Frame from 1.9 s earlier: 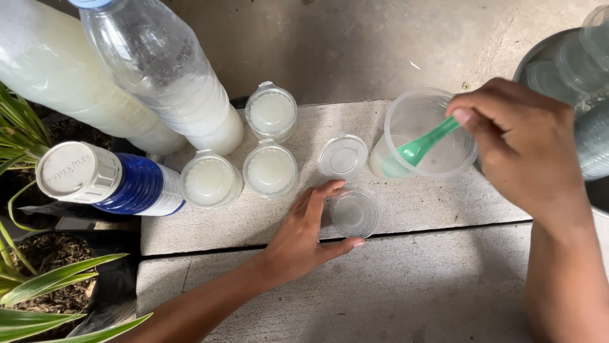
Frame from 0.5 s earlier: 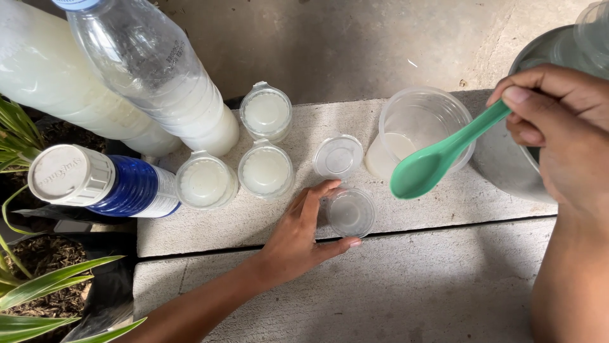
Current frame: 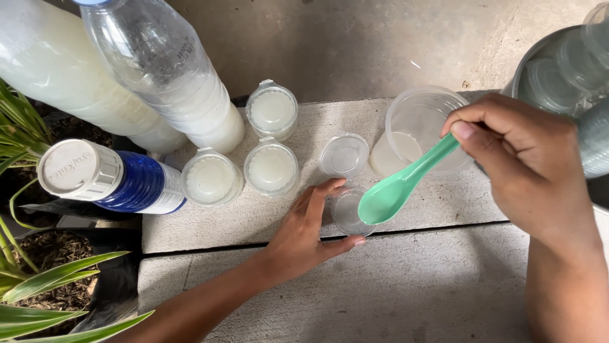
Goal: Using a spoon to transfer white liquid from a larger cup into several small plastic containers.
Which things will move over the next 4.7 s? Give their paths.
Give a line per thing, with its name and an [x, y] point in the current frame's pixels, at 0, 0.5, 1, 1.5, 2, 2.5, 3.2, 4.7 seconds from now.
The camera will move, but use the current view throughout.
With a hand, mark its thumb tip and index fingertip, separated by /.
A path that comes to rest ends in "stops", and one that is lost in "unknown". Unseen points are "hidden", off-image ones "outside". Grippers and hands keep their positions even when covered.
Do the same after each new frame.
green plastic spoon: [411, 175] [395, 191] [405, 180] [450, 120] [417, 144] [450, 125] [465, 126] [407, 177]
right hand: [457, 124]/[446, 135] [426, 168]/[415, 172] [458, 152]/[444, 148] [507, 89]/[492, 88] [448, 123]/[437, 125] [511, 77]/[493, 89] [526, 77]/[510, 83] [452, 132]/[442, 145]

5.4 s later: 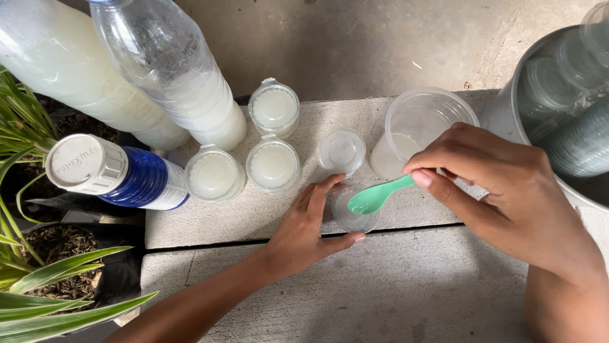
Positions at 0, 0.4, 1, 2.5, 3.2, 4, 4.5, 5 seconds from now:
green plastic spoon: [388, 188] [397, 191] [469, 118] [455, 123] [460, 136] [415, 179] [390, 190] [396, 183]
right hand: [420, 175]/[405, 173] [439, 165]/[423, 162] [552, 75]/[532, 79] [510, 75]/[500, 75] [518, 81]/[504, 84] [455, 130]/[447, 131] [412, 173]/[409, 175] [421, 165]/[418, 165]

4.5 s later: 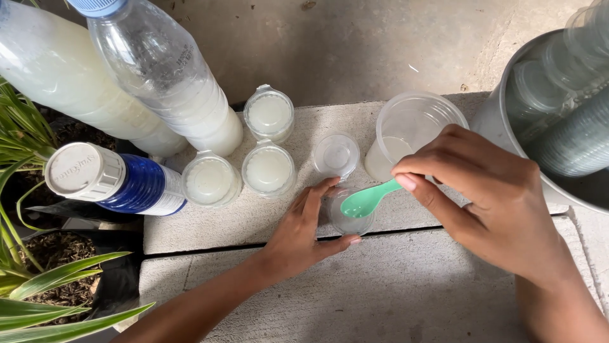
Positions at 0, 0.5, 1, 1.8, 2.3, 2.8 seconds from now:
green plastic spoon: [380, 191] [385, 184] [455, 122] [416, 143] [453, 128] [456, 132]
right hand: [401, 174]/[398, 176] [410, 166]/[407, 166] [529, 90]/[519, 86] [443, 113]/[436, 113] [505, 76]/[494, 81] [506, 76]/[493, 86]

